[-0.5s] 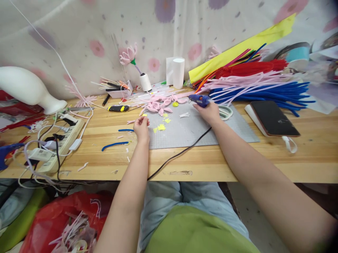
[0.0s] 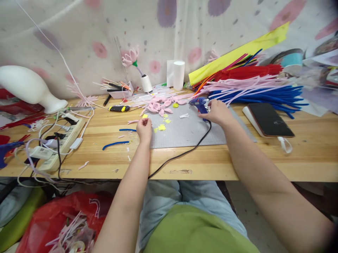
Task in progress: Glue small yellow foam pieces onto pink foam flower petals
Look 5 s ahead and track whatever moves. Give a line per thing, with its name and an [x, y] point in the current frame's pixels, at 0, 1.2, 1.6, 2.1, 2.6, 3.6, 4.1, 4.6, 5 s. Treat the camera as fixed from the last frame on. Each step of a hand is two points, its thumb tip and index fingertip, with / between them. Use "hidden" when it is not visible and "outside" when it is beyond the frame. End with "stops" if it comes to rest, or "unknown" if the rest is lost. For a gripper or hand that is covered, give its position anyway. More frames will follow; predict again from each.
small yellow foam piece: [145, 116] hidden hidden [166, 124] [168, 124] [168, 124] [168, 125] [166, 120] [166, 122]
left hand: [149, 119]/[149, 120] [155, 121]/[155, 122] [158, 123]/[159, 123] [165, 126]/[166, 126] [165, 126]/[167, 127] [166, 126]/[167, 127] [166, 126]/[167, 127] [167, 125]/[165, 119] [166, 126]/[165, 121]
right hand: [197, 115]/[206, 108] [168, 120]/[168, 120] [169, 117]/[170, 117] [172, 123]/[170, 119] [170, 123]/[170, 120] [170, 124]/[170, 119] [171, 126]/[170, 119] stops

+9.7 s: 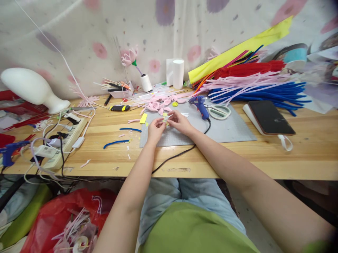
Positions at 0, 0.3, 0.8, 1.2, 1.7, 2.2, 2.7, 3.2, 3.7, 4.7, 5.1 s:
right hand: [167, 121]/[168, 116] [168, 124]/[168, 115] [168, 125]/[168, 116] [169, 125]/[168, 116] [167, 125]/[168, 117] [168, 124]/[169, 116] [164, 119]/[167, 125] [166, 121]/[169, 127] [166, 119]/[169, 126] [167, 121]/[170, 124] [166, 117]/[173, 128]

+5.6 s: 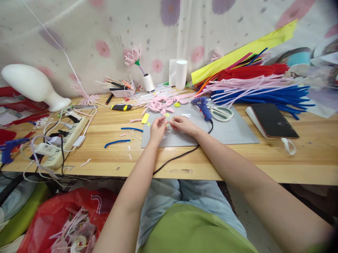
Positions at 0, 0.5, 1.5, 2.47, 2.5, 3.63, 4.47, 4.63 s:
white-handled scissors: [217, 112] [217, 112] [217, 112] [217, 112] [217, 112] [217, 112] [242, 72] [249, 60]
left hand: [167, 118]/[165, 118] [172, 123]/[169, 119] [172, 124]/[167, 120] [171, 124]/[166, 120] [171, 124]/[166, 120] [166, 121]/[160, 118] [162, 120]/[156, 120] [161, 120]/[156, 120]
right hand: [167, 121]/[173, 127] [168, 116]/[173, 129] [170, 113]/[174, 127] [169, 114]/[173, 126] [169, 114]/[173, 126] [217, 109]/[221, 114] unknown

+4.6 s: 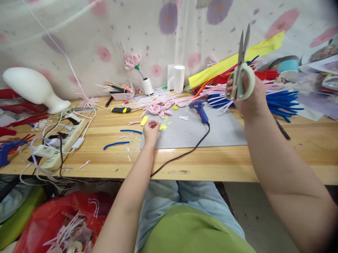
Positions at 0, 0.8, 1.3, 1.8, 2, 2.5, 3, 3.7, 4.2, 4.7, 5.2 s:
white-handled scissors: [241, 67] [174, 126] [173, 126] [175, 121] [176, 121] [176, 123] [175, 126] stops
small yellow foam piece: hidden [156, 122] [156, 122] [157, 124] [158, 126] stops
right hand: [238, 73]/[227, 75] [173, 133]/[177, 126] [173, 132]/[177, 127] [174, 127]/[179, 123] [175, 126]/[180, 123] [177, 128]/[181, 123] [176, 131]/[180, 125] stops

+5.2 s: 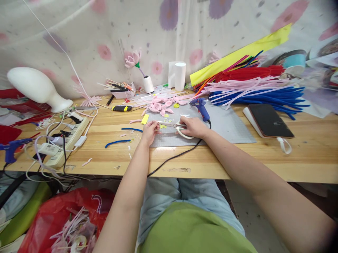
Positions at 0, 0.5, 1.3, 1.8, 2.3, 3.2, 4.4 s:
right hand: [177, 131]/[181, 125] [177, 131]/[181, 125] [177, 130]/[181, 124] [178, 126]/[182, 122] [178, 124]/[183, 121] [179, 126]/[182, 122] [179, 129]/[182, 123]

